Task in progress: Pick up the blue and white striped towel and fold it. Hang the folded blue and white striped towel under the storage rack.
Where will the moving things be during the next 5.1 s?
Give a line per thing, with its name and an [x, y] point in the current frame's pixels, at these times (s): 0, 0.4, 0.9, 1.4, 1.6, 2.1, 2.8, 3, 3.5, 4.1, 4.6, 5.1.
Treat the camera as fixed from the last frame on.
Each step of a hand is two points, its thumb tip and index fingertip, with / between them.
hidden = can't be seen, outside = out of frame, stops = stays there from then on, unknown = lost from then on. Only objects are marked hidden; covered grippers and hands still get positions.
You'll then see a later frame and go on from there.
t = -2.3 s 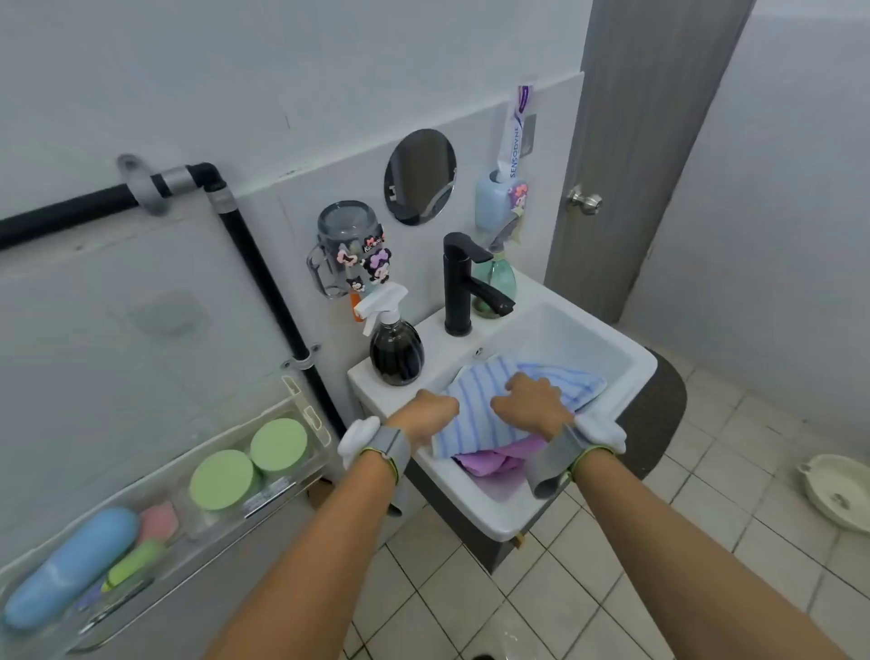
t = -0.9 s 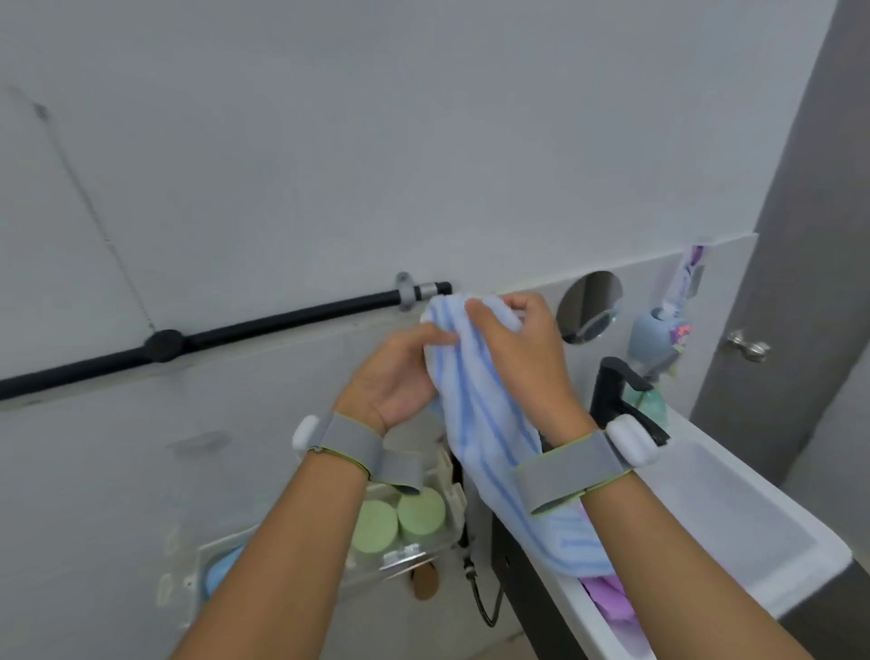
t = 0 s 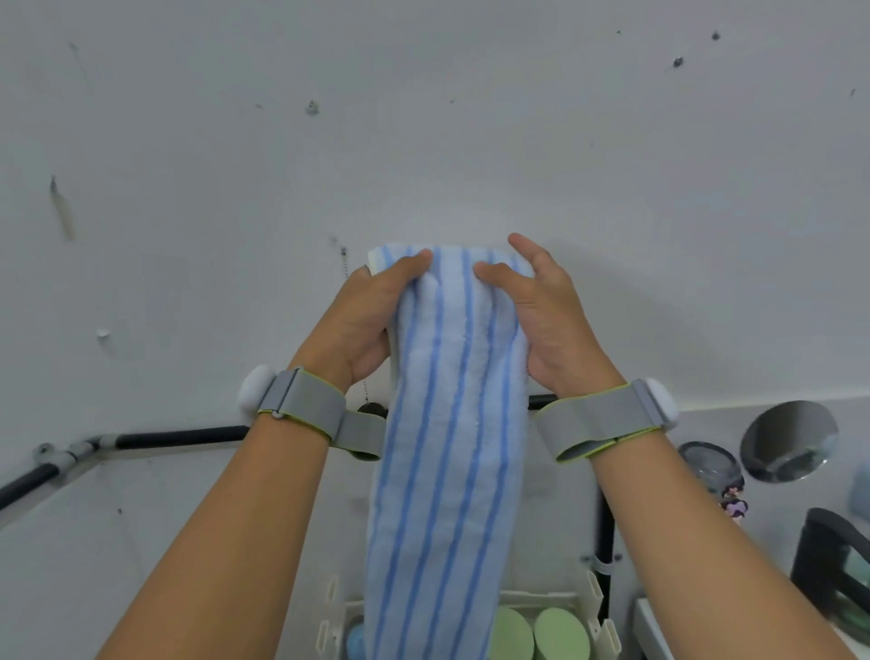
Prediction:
blue and white striped towel: [449, 456] [445, 442] [452, 456] [470, 473] [484, 482] [469, 498] [497, 535] [502, 588] outside outside outside outside
left hand: [428, 254]/[440, 264] [399, 257]/[410, 264] [405, 278]/[397, 253] [423, 328]/[393, 352] [424, 325]/[386, 351] [438, 353]/[419, 339] [436, 376]/[447, 387] [437, 470]/[449, 474] outside outside outside outside
right hand: [476, 263]/[499, 240] [450, 271]/[463, 248] [469, 285]/[474, 274] [492, 299]/[505, 314] [501, 330]/[518, 347] [518, 333]/[527, 346] [514, 385]/[498, 389] [514, 442]/[499, 446] [490, 657]/outside outside outside outside

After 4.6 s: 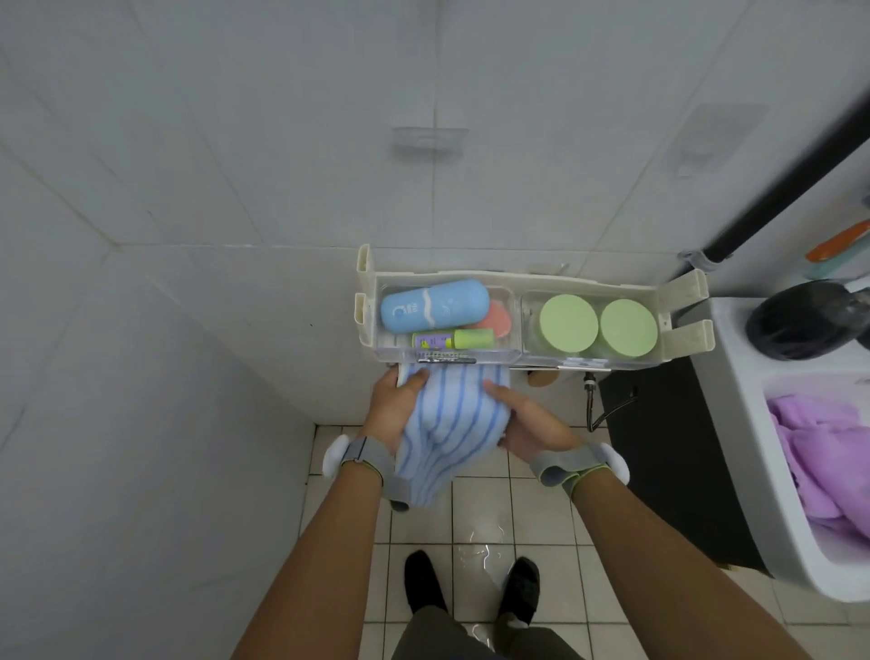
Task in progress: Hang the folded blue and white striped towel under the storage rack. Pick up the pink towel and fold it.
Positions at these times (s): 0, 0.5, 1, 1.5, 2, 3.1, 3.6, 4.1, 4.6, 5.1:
blue and white striped towel: [449, 422] [448, 408] [451, 421] [445, 407] [445, 416] [437, 407] [444, 395] [427, 392] stops
pink towel: [829, 460] [829, 460] [829, 460] [829, 460] [829, 460] [829, 460] [829, 460] [829, 460] [791, 451] [772, 436]
left hand: [426, 373]/[428, 369] [425, 405]/[420, 394] [432, 417]/[426, 402] [425, 408]/[420, 396] [415, 396]/[410, 384] [400, 407]/[386, 397] [411, 393]/[404, 395] [640, 400]/[626, 416] [806, 454]/[816, 457] outside
right hand: [474, 397]/[462, 401] [469, 386]/[462, 384] [471, 398]/[469, 392] [471, 412]/[471, 392] [490, 414]/[486, 407] [492, 404]/[481, 401] [504, 425]/[496, 425] [651, 418]/[635, 416] [809, 460]/[808, 437] outside

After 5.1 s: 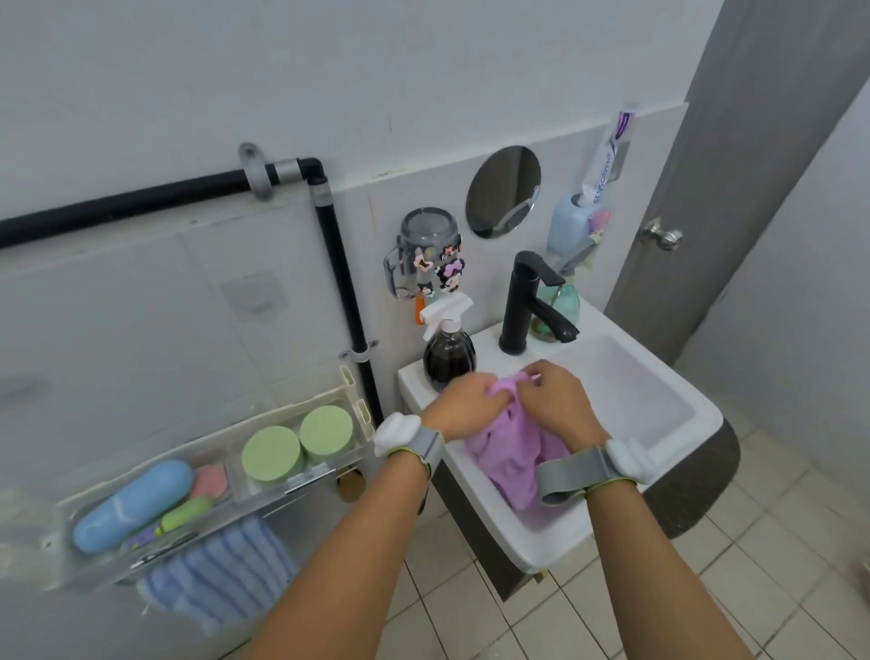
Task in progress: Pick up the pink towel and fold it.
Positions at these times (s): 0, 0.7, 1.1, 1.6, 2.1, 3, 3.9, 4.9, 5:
pink towel: [517, 442] [422, 302] [298, 195] [197, 206] [178, 211] [179, 276] [163, 258] [13, 90] outside
left hand: [503, 391]/[495, 407] [319, 6]/[329, 85] outside outside outside outside outside unknown
right hand: [522, 377]/[521, 373] [319, 189]/[349, 8] outside outside outside outside outside unknown

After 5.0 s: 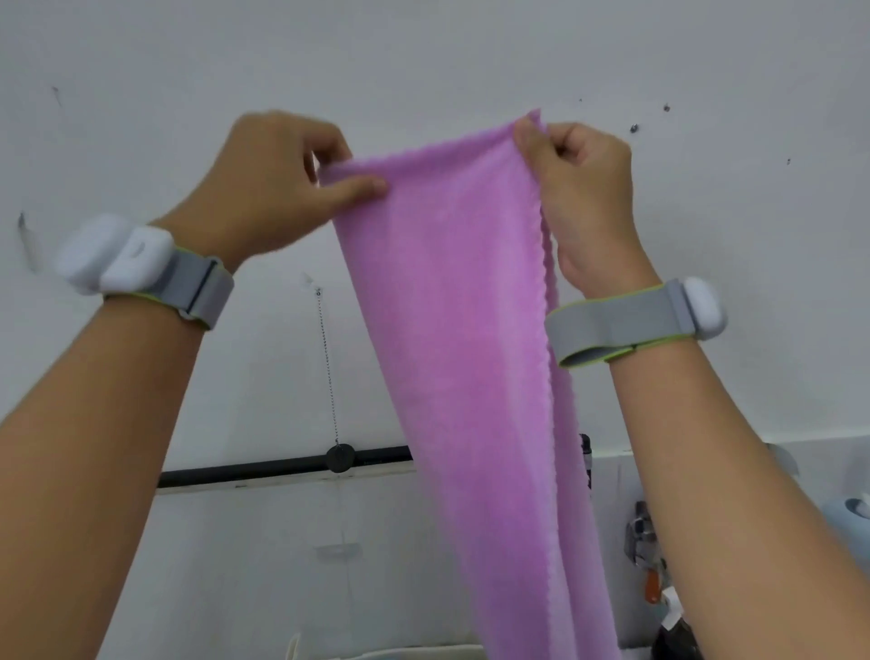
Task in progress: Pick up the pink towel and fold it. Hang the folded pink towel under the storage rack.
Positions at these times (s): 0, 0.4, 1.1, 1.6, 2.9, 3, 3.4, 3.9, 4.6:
pink towel: [478, 388] [416, 405] [441, 499] [456, 523] outside outside outside outside outside
left hand: [389, 179]/[348, 183] [392, 163]/[346, 158] [397, 292]/[335, 295] [412, 316]/[391, 317] [440, 559]/[454, 557] [447, 598]/[463, 588] outside outside outside
right hand: [519, 120]/[511, 160] [512, 145]/[514, 178] [509, 275]/[496, 290] [511, 297]/[499, 305] [538, 557]/[520, 572] [550, 600]/[528, 611] outside outside outside

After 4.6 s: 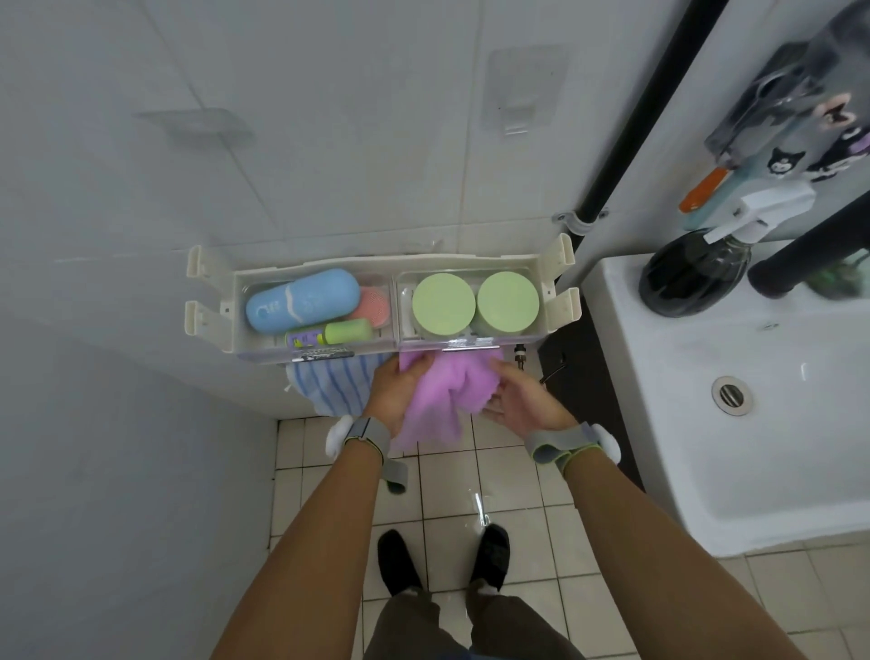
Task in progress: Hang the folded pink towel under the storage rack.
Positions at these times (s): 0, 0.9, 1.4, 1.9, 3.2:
left hand: [435, 353]/[432, 354] [443, 389]/[437, 383] [439, 388]/[430, 383] [441, 395]/[434, 382] [407, 374]/[409, 366]
right hand: [482, 363]/[469, 372] [473, 349]/[473, 363] [479, 362]/[478, 359] [474, 371]/[477, 365] [493, 365]/[491, 361]

